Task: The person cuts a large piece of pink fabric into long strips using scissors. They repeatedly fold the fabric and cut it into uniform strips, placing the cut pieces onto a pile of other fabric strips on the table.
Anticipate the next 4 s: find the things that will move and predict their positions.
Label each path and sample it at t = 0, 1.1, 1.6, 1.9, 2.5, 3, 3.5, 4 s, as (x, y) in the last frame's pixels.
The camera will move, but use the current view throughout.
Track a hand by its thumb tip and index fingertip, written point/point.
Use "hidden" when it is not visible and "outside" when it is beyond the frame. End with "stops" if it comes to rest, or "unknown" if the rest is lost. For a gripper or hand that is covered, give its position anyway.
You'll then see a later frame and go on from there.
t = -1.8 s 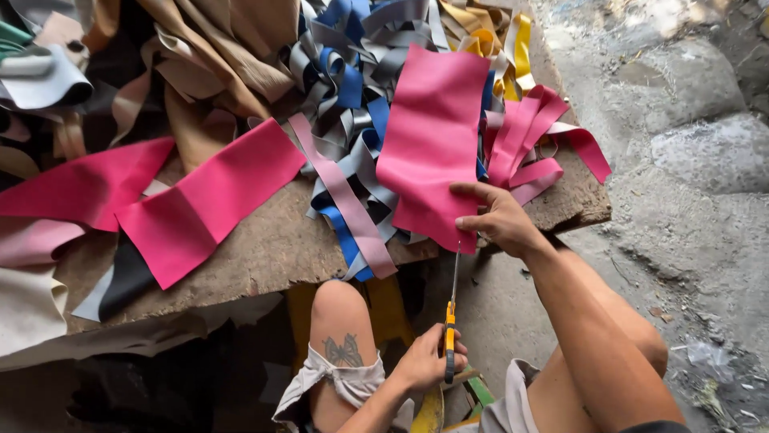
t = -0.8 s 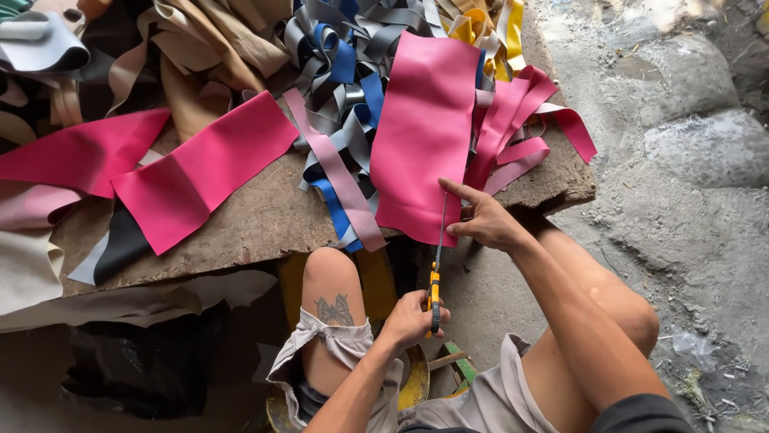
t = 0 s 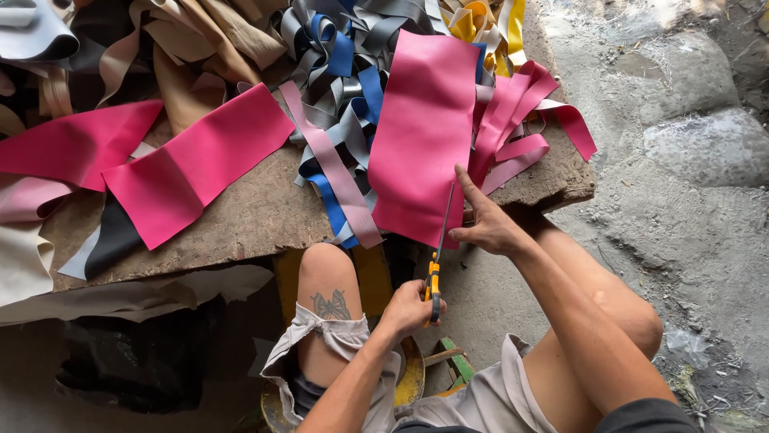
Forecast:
yellow-handled scissors: (435, 259) (434, 264) (434, 270) (440, 286) (418, 273) (422, 194) (438, 170) (446, 165)
large pink fabric piece: (423, 138) (424, 150) (426, 166) (434, 188) (399, 203) (399, 154) (422, 119) (425, 125)
left hand: (444, 307)/(440, 304) (443, 315)/(443, 318) (440, 317)/(439, 320) (442, 344)/(440, 345) (428, 327)/(427, 326) (432, 250)/(431, 244) (436, 222)/(437, 218) (447, 215)/(449, 211)
right hand: (448, 236)/(456, 167) (450, 220)/(453, 182) (446, 233)/(454, 185) (459, 231)/(467, 183) (424, 217)/(439, 167) (436, 136)/(447, 69) (458, 124)/(473, 58) (452, 129)/(477, 52)

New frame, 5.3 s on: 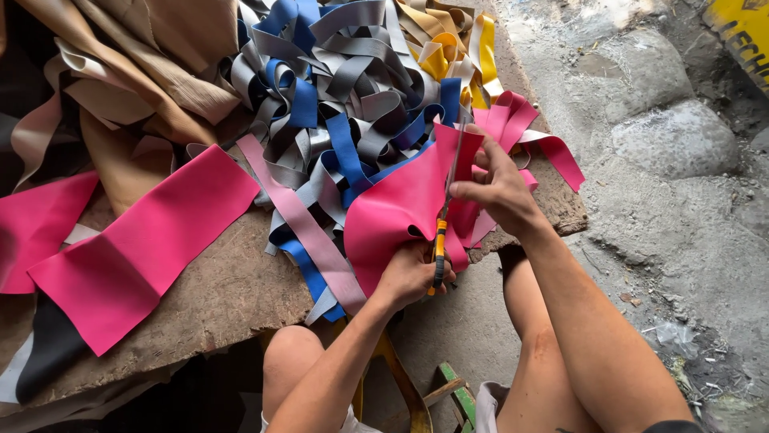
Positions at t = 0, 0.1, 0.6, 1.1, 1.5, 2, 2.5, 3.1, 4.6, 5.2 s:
yellow-handled scissors: (443, 215) (450, 220) (442, 213) (463, 261) (444, 245) (465, 268) (467, 271) (457, 205) (436, 282) (444, 238)
large pink fabric piece: (406, 207) (409, 206) (400, 207) (446, 175) (477, 92) (480, 134) (511, 96) (505, 100) (506, 118) (453, 155)
pink fabric strip: hidden hidden hidden (527, 195) (498, 210) (526, 163) (522, 197) (486, 164) (472, 187) hidden
left hand: (451, 272)/(451, 268) (456, 276)/(453, 275) (449, 270)/(450, 265) (443, 314)/(440, 307) (440, 305)/(446, 286) (465, 330)/(464, 321) (442, 327)/(439, 319) (459, 252)/(465, 257) (410, 331)/(395, 332) (443, 295)/(437, 282)
right hand: (450, 189)/(468, 123) (450, 169)/(467, 126) (421, 188)/(429, 179) (547, 90)/(536, 107) (516, 112)/(499, 100) (488, 170)/(499, 134) (538, 114)/(554, 84) (555, 121)/(553, 80) (498, 137)/(541, 102) (474, 182)/(491, 118)

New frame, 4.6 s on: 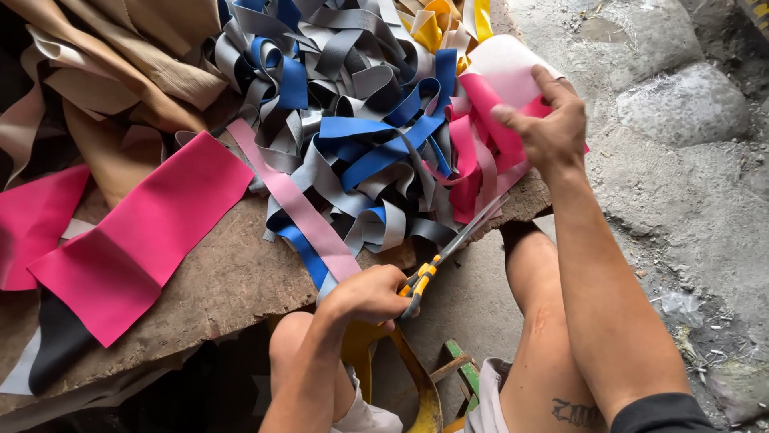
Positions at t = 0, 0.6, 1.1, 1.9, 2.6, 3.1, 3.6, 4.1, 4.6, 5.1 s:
yellow-handled scissors: (436, 261) (444, 216) (447, 212) (441, 214) (442, 218) (445, 204) (447, 199) (450, 204) (450, 207) (444, 212)
large pink fabric piece: (505, 87) (449, 129) (445, 132) (439, 137) (433, 142) stops
left hand: (412, 311)/(397, 312) (445, 274)/(438, 261) (456, 271)/(452, 264) (447, 273)/(444, 269) (453, 269)/(448, 266) (459, 265)/(453, 261) (456, 262)/(454, 255) (460, 261)/(453, 259) (462, 267)/(459, 262) (452, 266)/(449, 265)
right hand: (497, 107)/(542, 68) (472, 156)/(488, 87) (464, 168)/(483, 91) (463, 163)/(476, 90) (454, 167)/(470, 86) (459, 167)/(477, 85) (462, 161)/(491, 69) (468, 155)/(486, 75) (464, 150)/(482, 76) (461, 150)/(473, 80)

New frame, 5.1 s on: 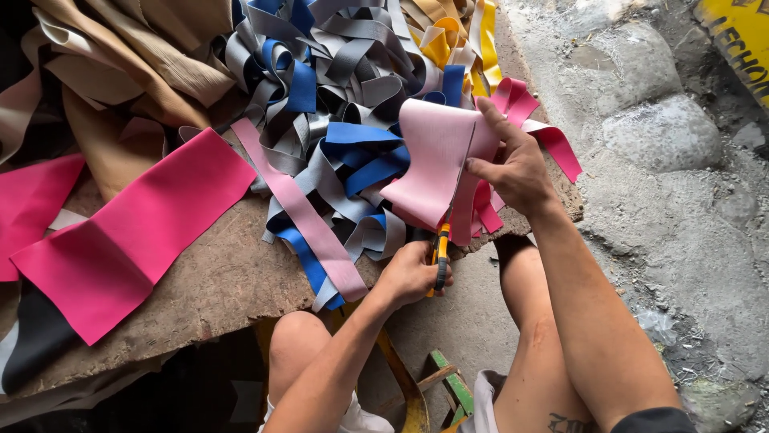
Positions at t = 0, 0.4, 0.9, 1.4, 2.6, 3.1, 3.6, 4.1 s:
yellow-handled scissors: (447, 224) (444, 215) (452, 218) (451, 210) (443, 201) (459, 225) (454, 223) (447, 214)
large pink fabric piece: (439, 159) (431, 161) (438, 163) (435, 161) (416, 169) (476, 134) (477, 117) (457, 137)
left hand: (453, 277)/(449, 275) (449, 269)/(447, 270) (460, 276)/(454, 275) (460, 267)/(457, 274) (453, 250)/(449, 259) (452, 272)/(437, 273) (460, 284)/(457, 270) (456, 271)/(450, 270)
right hand: (467, 164)/(483, 98) (465, 180)/(485, 96) (475, 165)/(499, 93) (465, 167)/(482, 96) (425, 169)/(439, 169) (550, 84)/(547, 87) (493, 134)/(506, 107) (458, 176)/(469, 113)

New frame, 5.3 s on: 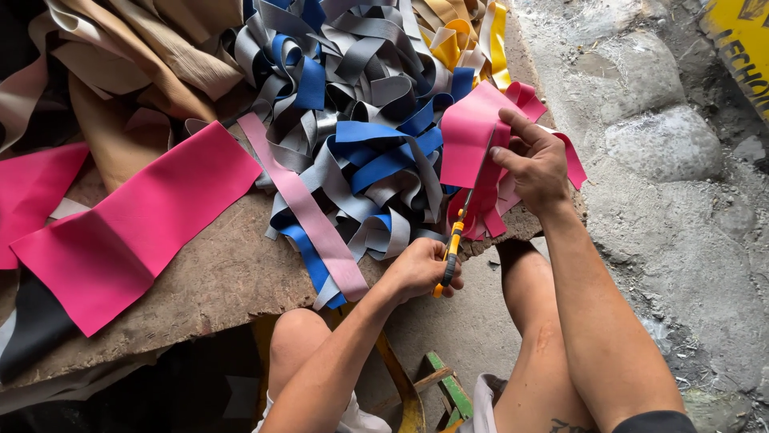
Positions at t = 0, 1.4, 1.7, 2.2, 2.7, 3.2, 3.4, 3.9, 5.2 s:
yellow-handled scissors: (461, 216) (456, 214) (463, 219) (455, 212) (453, 212) (455, 205) (456, 209) (450, 207) (453, 201)
large pink fabric piece: (473, 135) (463, 152) (464, 152) (453, 156) (448, 159) (445, 162) (447, 163) (441, 160) (431, 179)
left hand: (464, 275)/(461, 272) (461, 270)/(457, 267) (467, 280)/(464, 279) (461, 270)/(460, 272) (464, 267)/(460, 264) (468, 263)/(463, 260) (463, 267)/(462, 269) (463, 261)/(462, 262) (459, 255)/(456, 258)
right hand: (489, 153)/(503, 109) (471, 185)/(491, 109) (486, 159)/(499, 112) (471, 171)/(488, 114) (466, 183)/(484, 107) (460, 189)/(475, 119) (471, 163)/(482, 110) (462, 192)/(481, 112) (447, 176)/(456, 170)

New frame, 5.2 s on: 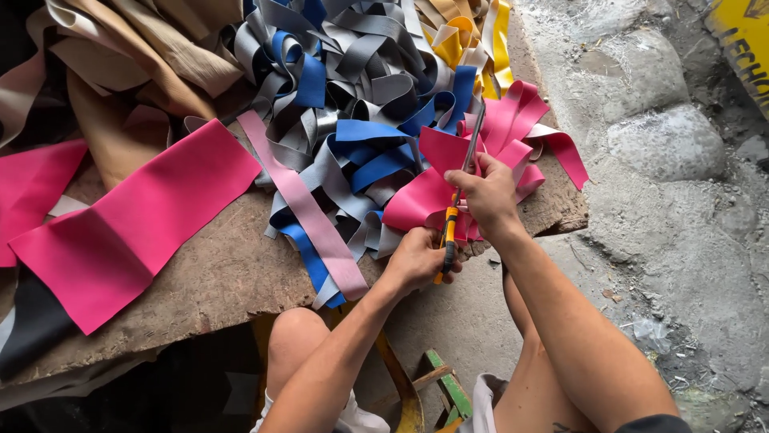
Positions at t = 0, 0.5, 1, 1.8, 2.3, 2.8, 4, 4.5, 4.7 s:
yellow-handled scissors: (454, 202) (464, 227) (457, 223) (449, 210) stops
large pink fabric piece: (433, 180) (504, 142) (475, 150) (459, 150) (456, 150) (460, 162) stops
pink fabric strip: hidden (518, 180) (488, 227) stops
left hand: (460, 257)/(456, 260) (457, 277)/(446, 273) (459, 282)/(453, 268) (459, 270)/(448, 267) (457, 268)/(452, 267) stops
right hand: (449, 177)/(457, 171) (565, 101)/(559, 98) (497, 142)/(511, 110) (470, 174)/(485, 113) (470, 174)/(485, 114) (468, 185)/(480, 118) (468, 181)/(484, 109) (464, 176)/(477, 112) (466, 174)/(479, 116)

